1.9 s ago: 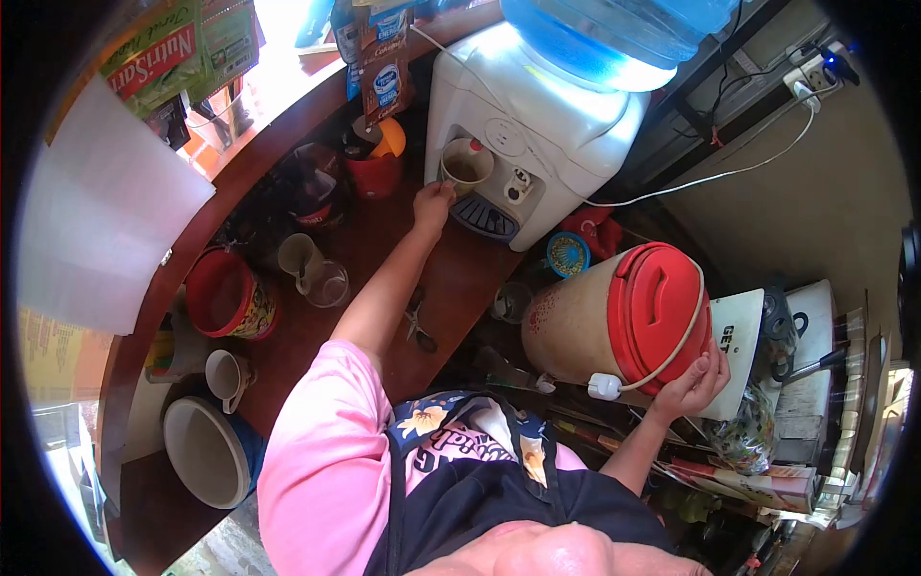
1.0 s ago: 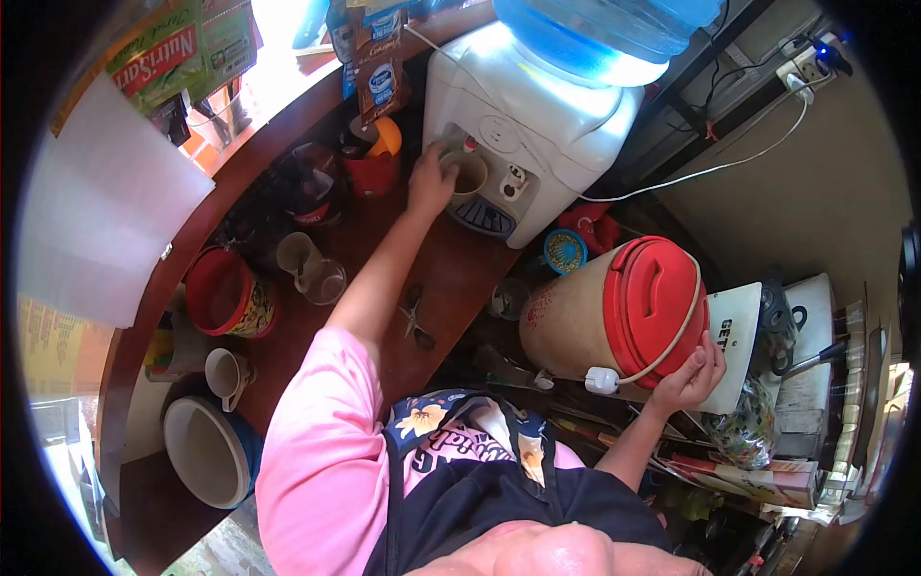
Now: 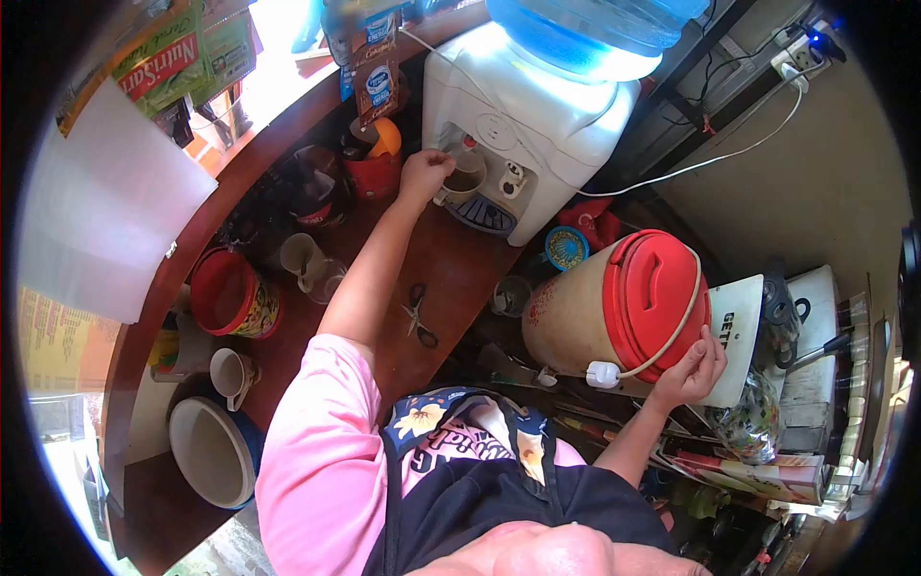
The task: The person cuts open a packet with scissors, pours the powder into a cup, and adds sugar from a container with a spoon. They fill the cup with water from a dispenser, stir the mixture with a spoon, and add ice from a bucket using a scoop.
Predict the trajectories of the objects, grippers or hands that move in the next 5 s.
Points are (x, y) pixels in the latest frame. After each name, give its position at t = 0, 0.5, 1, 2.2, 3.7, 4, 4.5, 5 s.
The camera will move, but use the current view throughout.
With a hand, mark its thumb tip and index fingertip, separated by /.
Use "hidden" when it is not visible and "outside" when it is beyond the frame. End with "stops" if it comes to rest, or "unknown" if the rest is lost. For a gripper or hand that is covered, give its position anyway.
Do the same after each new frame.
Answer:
cream mug with brown drink: (463, 174) (463, 174) (459, 175) (350, 358) (334, 356) stops
left hand: (453, 161)/(450, 161) (455, 161)/(446, 164) (440, 173)/(430, 178) (339, 385)/(349, 397) (333, 382)/(341, 389) stops
right hand: (704, 342)/(707, 328) (702, 339)/(706, 327) (701, 339)/(705, 327) (307, 266)/(301, 257) (324, 382)/(319, 381) (320, 379)/(318, 378) stops

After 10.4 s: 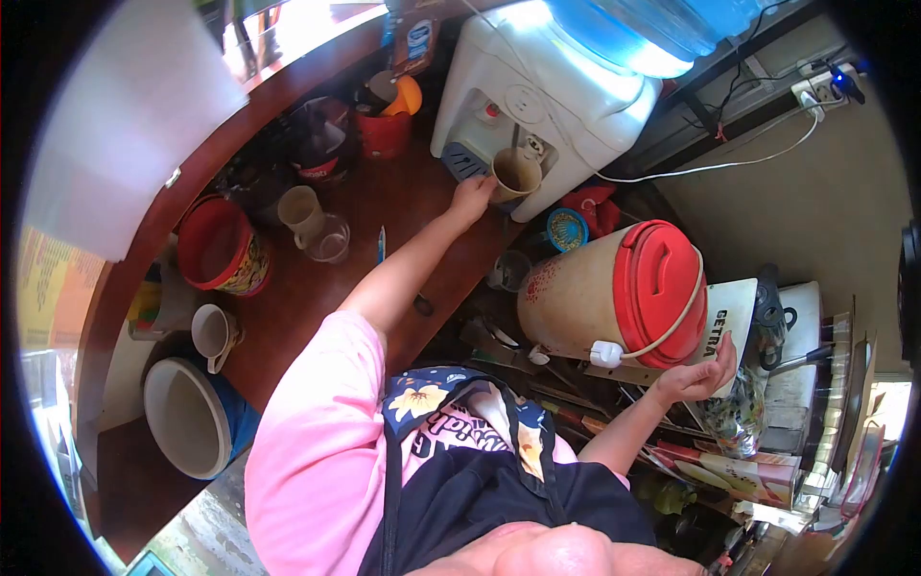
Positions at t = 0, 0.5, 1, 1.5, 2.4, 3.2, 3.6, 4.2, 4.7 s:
cream mug with brown drink: (515, 174) (517, 169) (518, 170) (517, 171) (517, 172) (516, 172) (517, 173) (497, 187) (375, 292)
left hand: (494, 177)/(491, 194) (493, 175)/(493, 189) (494, 177)/(494, 191) (493, 176)/(493, 192) (492, 180)/(491, 194) (493, 179)/(490, 194) (492, 179)/(490, 194) (474, 194)/(471, 212) (367, 313)/(373, 327)
right hand: (716, 366)/(728, 336) (710, 356)/(717, 327) (710, 350)/(713, 323) (709, 349)/(712, 323) (712, 350)/(712, 322) (711, 349)/(710, 323) (711, 349)/(711, 322) (709, 350)/(717, 322) (354, 323)/(347, 289)

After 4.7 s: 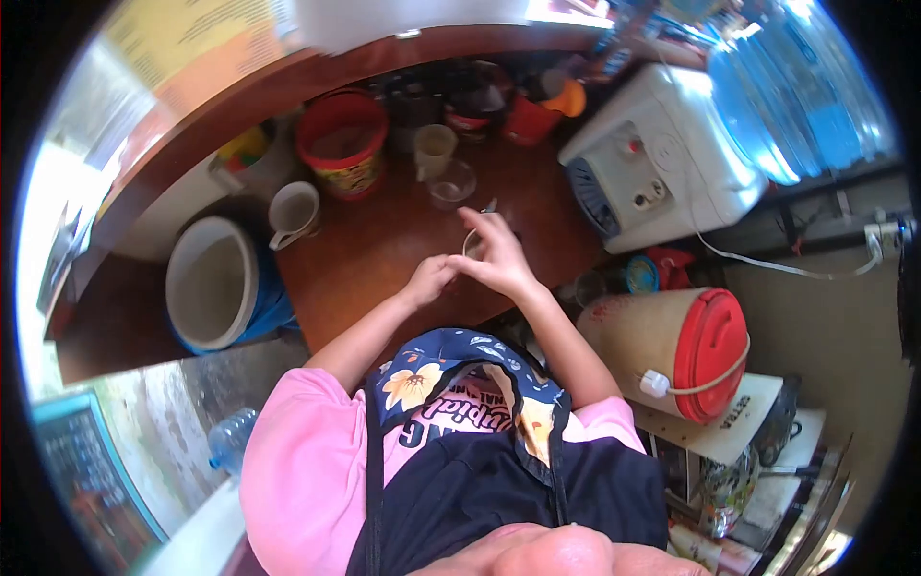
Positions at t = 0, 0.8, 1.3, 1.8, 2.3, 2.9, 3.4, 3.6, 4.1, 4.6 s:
cream mug with brown drink: (479, 245) (351, 268) (365, 267) stops
metal spoon: hidden hidden (379, 256) (385, 262) (396, 256) (367, 272) hidden hidden hidden hidden
left hand: (460, 261)/(456, 277) (352, 288)/(362, 299) (356, 289)/(363, 300) (319, 312)/(298, 305) (324, 312)/(300, 305) (324, 310)/(300, 304) (327, 309)/(302, 303) (326, 312)/(303, 303) (205, 323)/(182, 317) (199, 328)/(180, 318)
right hand: (460, 258)/(466, 226) (338, 288)/(332, 277) (358, 284)/(353, 277) (355, 279)/(352, 274) (359, 272)/(358, 268) (359, 272)/(360, 269) (411, 260)/(410, 256) (447, 159)/(449, 153) (219, 274)/(219, 267) (257, 293)/(260, 287)

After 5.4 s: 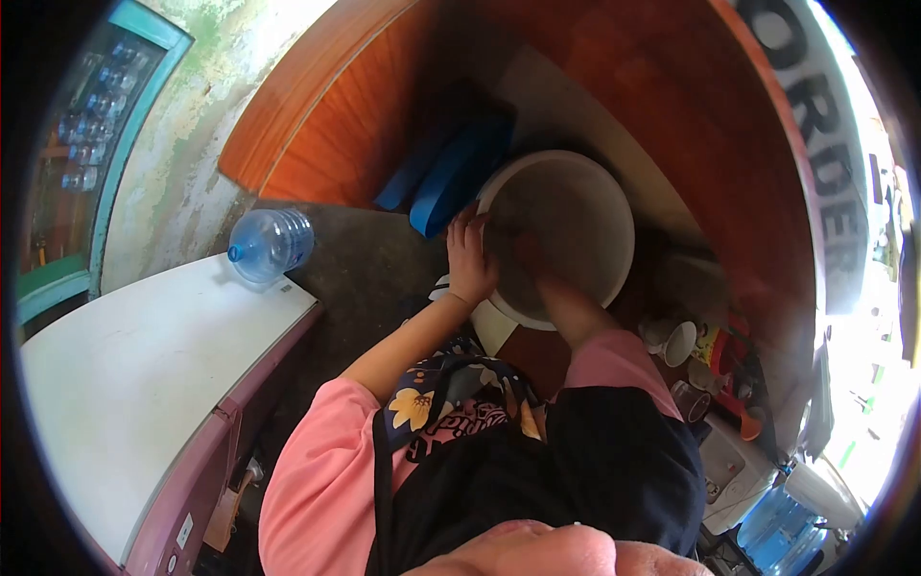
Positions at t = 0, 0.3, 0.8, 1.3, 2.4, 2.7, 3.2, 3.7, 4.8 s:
translucent plastic ice scoop: hidden hidden (523, 212) (661, 390) (666, 349) hidden hidden hidden (644, 402)
left hand: (484, 250)/(486, 216) (483, 248)/(487, 214) (473, 242)/(478, 207) (467, 238)/(474, 203) (471, 241)/(477, 206) (483, 247)/(484, 213) (490, 248)/(490, 215) (488, 246)/(489, 212) (586, 364)/(617, 332)
right hand: (509, 241)/(510, 239) (523, 228)/(525, 225) (542, 217)/(538, 213) (664, 420)/(660, 418) (679, 378)/(681, 380) (526, 248)/(529, 244) (499, 230)/(505, 231) (525, 212)/(527, 216) (644, 431)/(633, 432)

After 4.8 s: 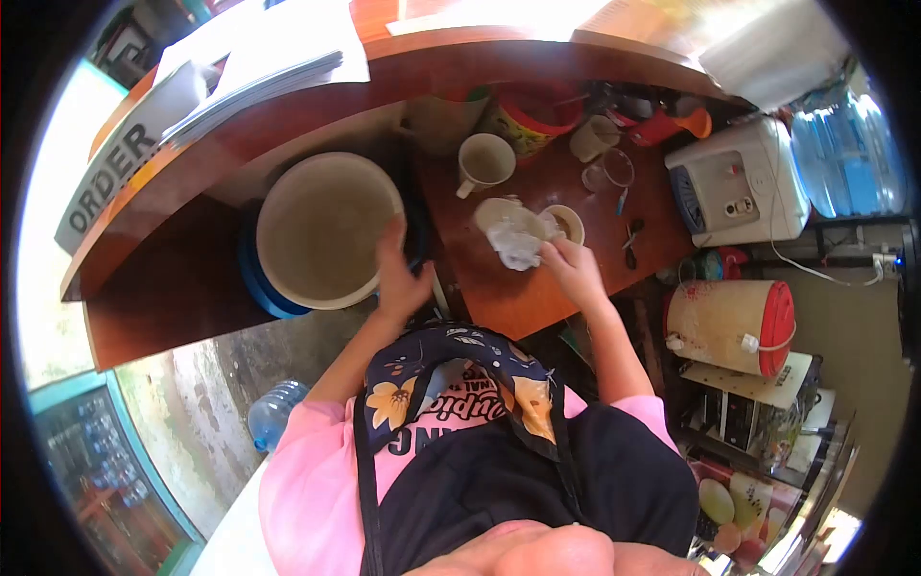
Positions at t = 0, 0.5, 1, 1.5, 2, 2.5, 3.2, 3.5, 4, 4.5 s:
translucent plastic ice scoop: (511, 228) (593, 255) (585, 242) (588, 236) (628, 237) (608, 192) hidden hidden hidden hidden
clump of ice: (505, 235) (560, 233) (559, 212) (551, 214) (559, 215) (554, 234) stops
left hand: (427, 264)/(400, 223) (552, 238)/(558, 222) (557, 218)/(567, 202) (552, 219)/(559, 202) (558, 226)/(565, 213) (541, 238)/(561, 225) (534, 249)/(546, 212) (478, 251)/(475, 213) (377, 261)/(368, 241) (381, 258)/(377, 242)
right hand: (542, 245)/(545, 255) (612, 274)/(611, 288) (610, 254)/(610, 263) (609, 244)/(610, 243) (647, 248)/(654, 259) (631, 217)/(631, 223) (483, 93)/(492, 84) (488, 95)/(494, 87) (619, 269)/(646, 260) (611, 282)/(631, 265)

